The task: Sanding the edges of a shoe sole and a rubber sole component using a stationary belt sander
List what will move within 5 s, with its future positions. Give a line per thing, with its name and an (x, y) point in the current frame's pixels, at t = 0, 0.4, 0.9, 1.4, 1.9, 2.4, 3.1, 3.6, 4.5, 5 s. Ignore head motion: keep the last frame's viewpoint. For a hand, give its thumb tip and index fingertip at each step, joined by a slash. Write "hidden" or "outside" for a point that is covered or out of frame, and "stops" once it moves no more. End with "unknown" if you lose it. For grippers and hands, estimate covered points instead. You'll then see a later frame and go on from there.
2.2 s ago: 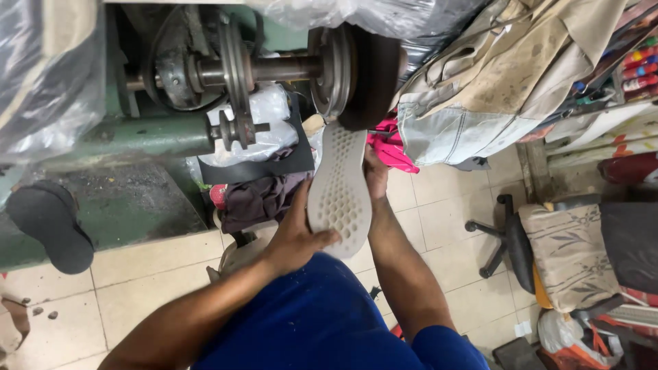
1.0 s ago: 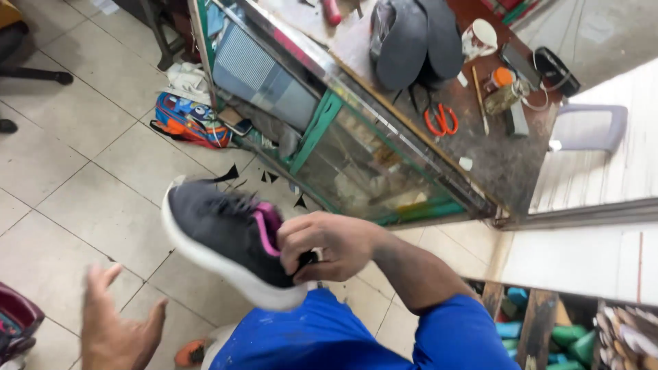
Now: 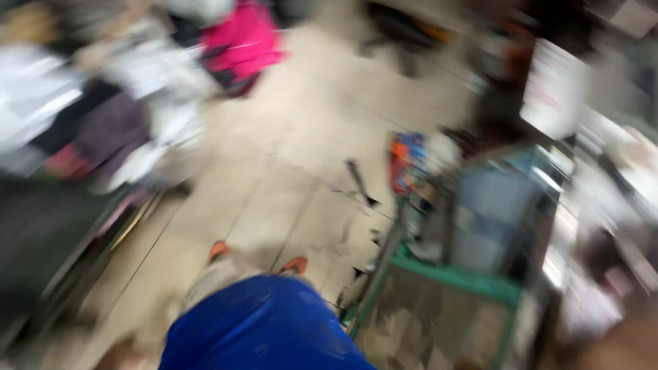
left hand: (148, 313)/(146, 311) (111, 303)/(106, 286) (61, 283)/(47, 307) outside (16, 277)/outside (8, 307)/(14, 295) outside outside outside outside

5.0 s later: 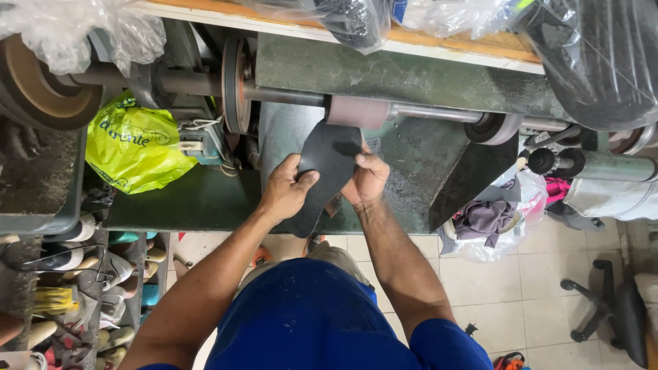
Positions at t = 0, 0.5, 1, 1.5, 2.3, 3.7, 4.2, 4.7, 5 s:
black rubber sole: (324, 173) (327, 181) (357, 164) (368, 161) (366, 166) (357, 152) (356, 154) (350, 156) (351, 157)
left hand: (313, 174)/(312, 167) (337, 186)/(335, 176) (348, 159)/(347, 141) (352, 167)/(358, 133) (358, 159)/(355, 120) (355, 151)/(344, 119) (357, 153)/(347, 124) (353, 155)/(340, 118) (353, 155)/(345, 119)
right hand: (355, 162)/(345, 123) (343, 229)/(355, 178) (378, 198)/(378, 155) (392, 194)/(391, 155) (370, 197)/(377, 162) (367, 168)/(361, 136) (367, 171)/(361, 136) (364, 173)/(357, 139) (366, 181)/(360, 143)

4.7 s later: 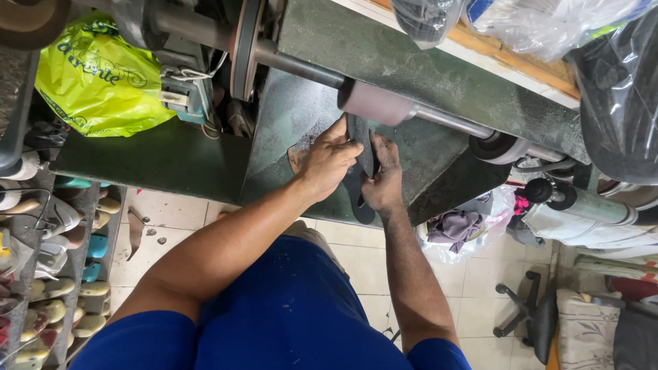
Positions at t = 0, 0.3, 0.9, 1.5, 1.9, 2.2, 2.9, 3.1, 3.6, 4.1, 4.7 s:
black rubber sole: (361, 146) (360, 147) (360, 158) (359, 159) (352, 156) (355, 143) (359, 154) (357, 158) (357, 158) (351, 170) (318, 212)
left hand: (366, 146)/(360, 104) (365, 146)/(363, 106) (367, 150)/(371, 117) (372, 153)/(375, 117) (349, 163)/(350, 115) (348, 150)/(350, 106) (360, 149)/(365, 122) (363, 149)/(366, 120) (363, 147)/(367, 118) (346, 177)/(355, 135) (297, 204)/(297, 184)
right hand: (369, 166)/(372, 130) (367, 174)/(372, 134) (352, 178)/(372, 141) (354, 181)/(368, 142) (363, 191)/(366, 146) (369, 168)/(368, 128) (361, 187)/(371, 141) (353, 187)/(369, 144) (348, 178)/(370, 139) (349, 206)/(361, 160) (328, 209)/(347, 197)

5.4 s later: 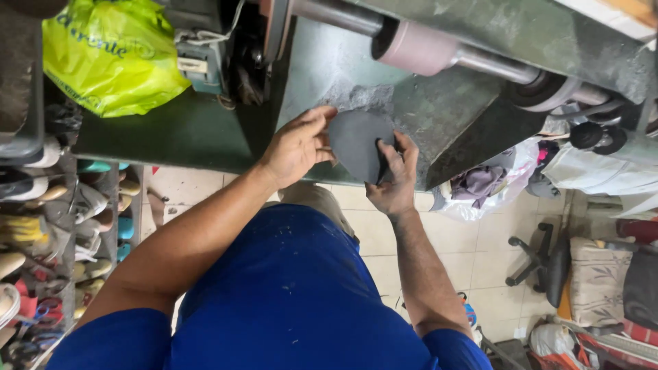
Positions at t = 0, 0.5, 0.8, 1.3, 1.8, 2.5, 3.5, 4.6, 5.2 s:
black rubber sole: (361, 146) (396, 99) (396, 102) (396, 106) (393, 109) stops
left hand: (324, 118)/(339, 113) (384, 91)/(384, 52) (387, 95)/(388, 54) (394, 91)/(399, 67) (399, 99)/(401, 62) (396, 99)/(397, 60) (398, 100)/(401, 65) (390, 97)/(390, 54) (398, 92)/(403, 64)
right hand: (367, 166)/(382, 141) (402, 133)/(413, 90) (402, 138)/(412, 94) (399, 142)/(410, 100) (391, 147)/(405, 107) (386, 144)/(404, 106) (377, 141)/(400, 110) (373, 147)/(397, 113) (369, 126)/(392, 101)

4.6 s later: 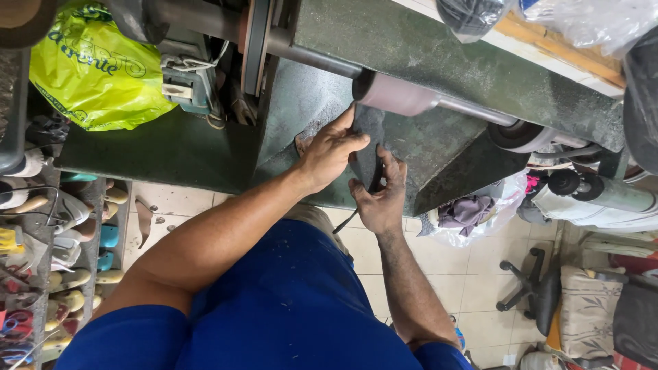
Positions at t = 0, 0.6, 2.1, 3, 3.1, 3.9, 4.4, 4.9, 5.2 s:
black rubber sole: (366, 152) (370, 149) (314, 230) (366, 220) (368, 212) (370, 140) (373, 143) (372, 150) (369, 153)
left hand: (370, 138)/(371, 96) (379, 132)/(385, 105) (293, 223)/(289, 233) (344, 198)/(348, 195) (344, 194)/(347, 186) (360, 133)/(366, 113) (366, 131)/(369, 108) (378, 137)/(382, 107) (381, 138)/(382, 108)
right hand: (354, 182)/(379, 151) (350, 163)/(373, 139) (317, 232)/(338, 222) (371, 247)/(371, 208) (377, 238)/(380, 198) (383, 175)/(392, 128) (377, 176)/(393, 132) (366, 183)/(390, 143) (359, 175)/(379, 141)

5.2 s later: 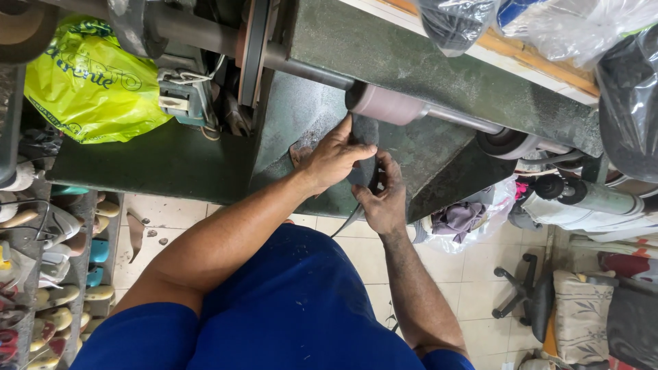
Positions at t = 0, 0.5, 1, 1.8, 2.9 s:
black rubber sole: (364, 162) (360, 159) (360, 158) (360, 162) (326, 160)
left hand: (376, 149)/(376, 120) (371, 155)/(366, 109) (365, 156)/(357, 110) (368, 152)/(362, 107) (319, 154)/(309, 140)
right hand: (355, 184)/(373, 151) (357, 186)/(374, 151) (358, 193)/(375, 153) (357, 187)/(373, 149) (342, 151)/(349, 127)

